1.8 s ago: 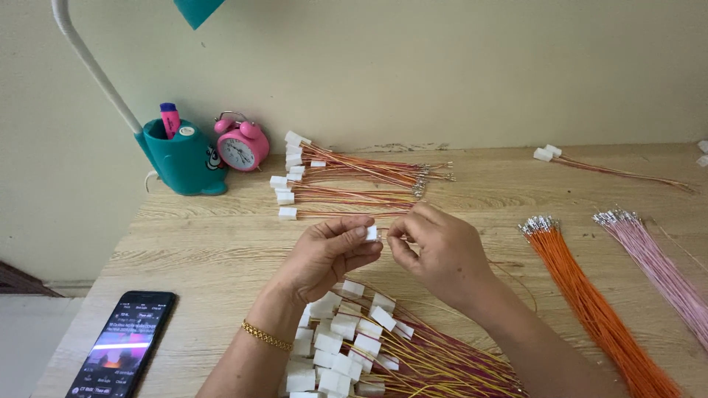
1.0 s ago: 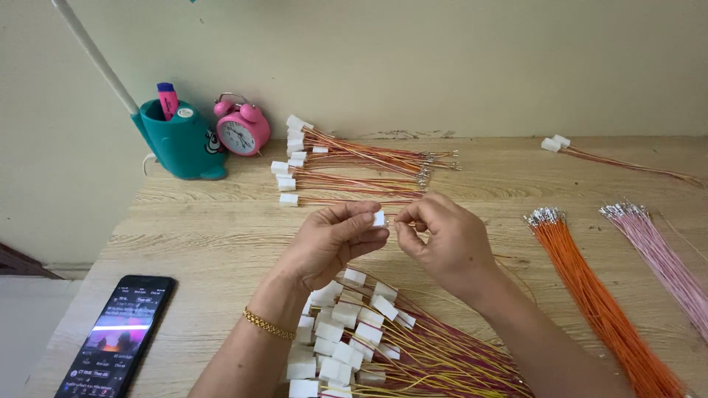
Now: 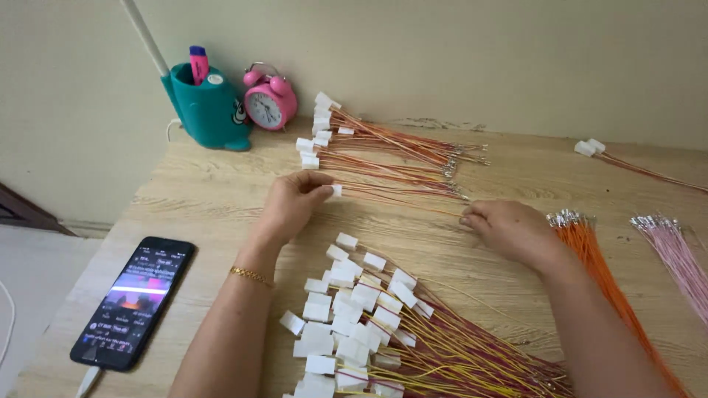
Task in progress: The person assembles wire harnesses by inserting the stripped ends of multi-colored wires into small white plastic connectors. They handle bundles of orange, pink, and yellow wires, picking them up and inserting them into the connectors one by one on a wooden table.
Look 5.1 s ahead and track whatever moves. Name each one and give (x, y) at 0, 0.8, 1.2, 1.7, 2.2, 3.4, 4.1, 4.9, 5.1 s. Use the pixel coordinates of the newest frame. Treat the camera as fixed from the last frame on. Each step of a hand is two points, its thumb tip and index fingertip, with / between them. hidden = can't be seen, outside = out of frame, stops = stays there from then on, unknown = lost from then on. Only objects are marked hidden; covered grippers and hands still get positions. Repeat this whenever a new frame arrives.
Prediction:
white connector with wires: (335, 191) (364, 205) (414, 219) (459, 203) hidden (601, 205) (410, 101) (317, 167) (314, 179)
left hand: (334, 190)/(332, 178) (356, 204)/(360, 197) (407, 219)/(412, 210) (463, 195)/(456, 189) (617, 288)/(609, 275) (621, 221)/(608, 197) (408, 79)/(410, 65) (312, 173)/(318, 161) (309, 174)/(314, 162)
right hand: (465, 220)/(467, 228) (540, 268)/(526, 259) (566, 287)/(560, 297) (647, 292)/(633, 295) (647, 272)/(621, 279) (693, 261)/(678, 194) (603, 208)/(569, 136) (446, 179)/(448, 186) (432, 219)/(432, 205)

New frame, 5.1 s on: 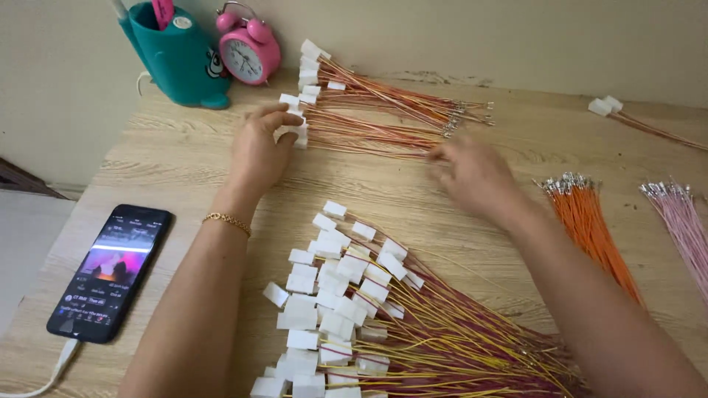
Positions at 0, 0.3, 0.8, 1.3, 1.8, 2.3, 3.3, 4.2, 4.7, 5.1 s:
white connector with wires: (334, 209) (334, 209) (350, 180) (344, 161) (327, 163) (336, 175) (332, 178) (337, 177) (346, 173) (358, 166)
single orange wire: hidden hidden hidden hidden hidden hidden hidden (599, 290) (608, 275) (460, 187)
left hand: (294, 134)/(300, 121) (348, 196)/(348, 182) (346, 194)/(354, 171) (332, 162)/(346, 153) (319, 157)/(328, 154) (332, 167)/(340, 165) (327, 171)/(335, 167) (330, 170)/(339, 166) (337, 169)/(345, 161) (345, 160)/(356, 154)
right hand: (426, 183)/(427, 168) (375, 235)/(386, 232) (418, 194)/(412, 207) (502, 258)/(481, 271) (477, 181)/(476, 198) (617, 203)/(615, 212) (590, 199)/(612, 223) (559, 217)/(580, 235) (566, 223)/(555, 205) (422, 189)/(418, 183)

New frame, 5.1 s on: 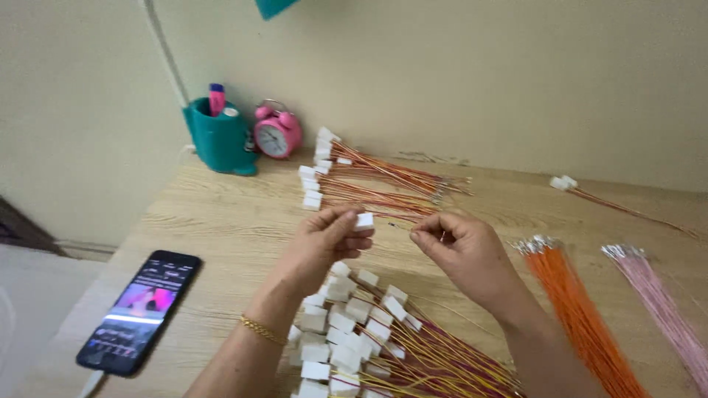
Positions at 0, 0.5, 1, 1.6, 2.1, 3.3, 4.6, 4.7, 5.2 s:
white connector with wires: (364, 221) (365, 223) (367, 225) (360, 206) (361, 213) (366, 220) stops
single orange wire: (445, 235) (503, 277) (500, 251) (474, 220) (453, 213) (450, 210) (384, 222) stops
left hand: (354, 214)/(363, 211) (354, 214)/(366, 211) (357, 214)/(367, 211) (352, 199)/(359, 197) (353, 205)/(360, 204) (358, 214)/(362, 209) stops
right hand: (416, 236)/(412, 232) (407, 234)/(401, 233) (402, 226)/(403, 231) (384, 205)/(386, 208) (382, 214)/(386, 217) (388, 223)/(389, 225) stops

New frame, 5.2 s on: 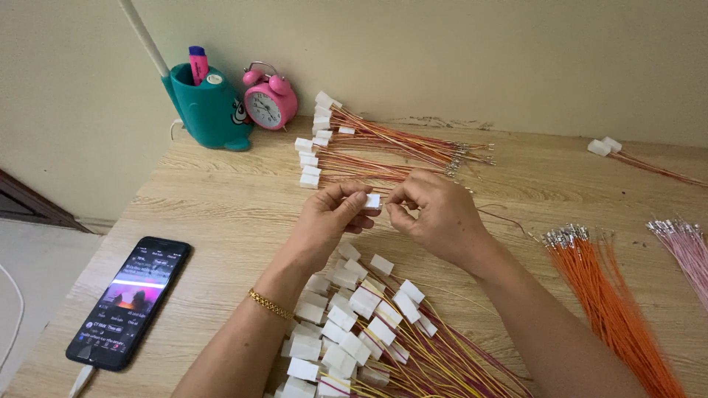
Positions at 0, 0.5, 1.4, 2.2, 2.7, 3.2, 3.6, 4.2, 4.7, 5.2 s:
white connector with wires: (372, 200) (371, 200) (354, 200) (348, 200) (349, 198) (350, 197) (350, 198) (352, 199) (359, 200) (363, 193)
single orange wire: (385, 203) (384, 204) (472, 204) (416, 202) (414, 199) (414, 199) (413, 200) (416, 200) (421, 203) hidden
single pale pink wire: hidden hidden hidden outside outside outside outside outside outside (398, 205)
left hand: (363, 194)/(369, 189) (365, 193)/(370, 189) (344, 197)/(350, 193) (339, 195)/(348, 191) (339, 193)/(349, 188) (340, 193)/(349, 188) (341, 194)/(349, 193) (341, 194)/(350, 191) (348, 196)/(358, 193) (352, 186)/(362, 183)
right hand: (393, 206)/(395, 207) (393, 204)/(396, 208) (389, 209)/(387, 211) outside outside outside (701, 242)/outside outside outside (416, 220)/(412, 217)

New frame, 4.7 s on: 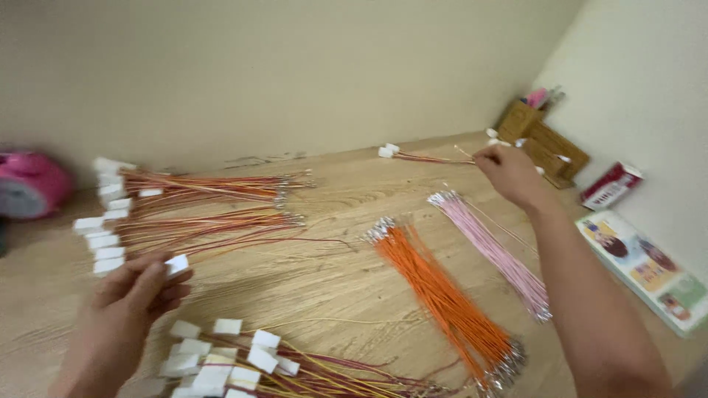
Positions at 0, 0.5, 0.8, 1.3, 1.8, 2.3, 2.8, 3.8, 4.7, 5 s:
white connector with wires: (177, 264) (177, 255) (179, 258) (184, 257) (185, 258) (184, 260) (191, 260) (197, 264) (112, 265) (121, 272)
single pale pink wire: (471, 157) (209, 259) (206, 255) (207, 255) (205, 260) (204, 258) (205, 261) (208, 268) hidden hidden
left hand: (159, 265)/(173, 257) (158, 254)/(172, 246) (160, 255)/(174, 246) (165, 254)/(180, 248) (164, 255)/(181, 247) (163, 255)/(181, 248) (171, 256)/(186, 249) (179, 257)/(193, 250) (107, 263)/(98, 255) (113, 271)/(98, 258)
right hand: (477, 158)/(474, 162) (232, 268)/(228, 265) (220, 256)/(220, 254) (216, 252)/(222, 252) (219, 258)/(221, 260) (221, 254)/(223, 258) (221, 254)/(225, 260) (217, 264)/(219, 267) (264, 235)/(267, 238) (242, 311)/(248, 302)

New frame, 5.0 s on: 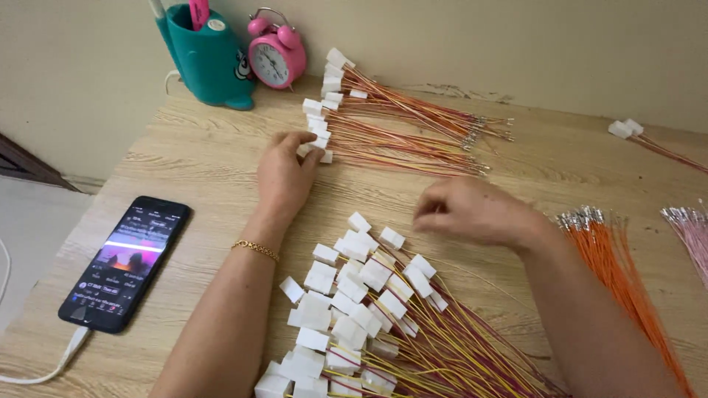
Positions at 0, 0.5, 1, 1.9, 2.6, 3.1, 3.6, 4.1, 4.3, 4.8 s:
white connector with wires: (392, 238) (395, 236) (407, 184) (362, 168) (362, 179) (359, 178) (362, 179) (368, 176) (370, 173) (367, 165)
single orange wire: hidden hidden hidden hidden hidden (638, 291) (670, 277) (680, 246) (581, 160) (425, 167)
left hand: (320, 152)/(313, 138) (380, 168)/(386, 159) (408, 187)/(415, 174) (358, 172)/(362, 160) (358, 174)/(367, 166) (354, 175)/(363, 166) (356, 177)/(364, 167) (362, 175)/(368, 163) (364, 175)/(371, 161) (357, 165)/(365, 150)
right hand: (416, 231)/(419, 226) (397, 237)/(411, 232) (410, 205)/(410, 185) (520, 170)/(515, 165) (639, 241)/(641, 252) (620, 230)/(655, 243) (679, 206)/(667, 214) (661, 179)/(655, 160) (551, 154)/(547, 147) (415, 168)/(411, 162)

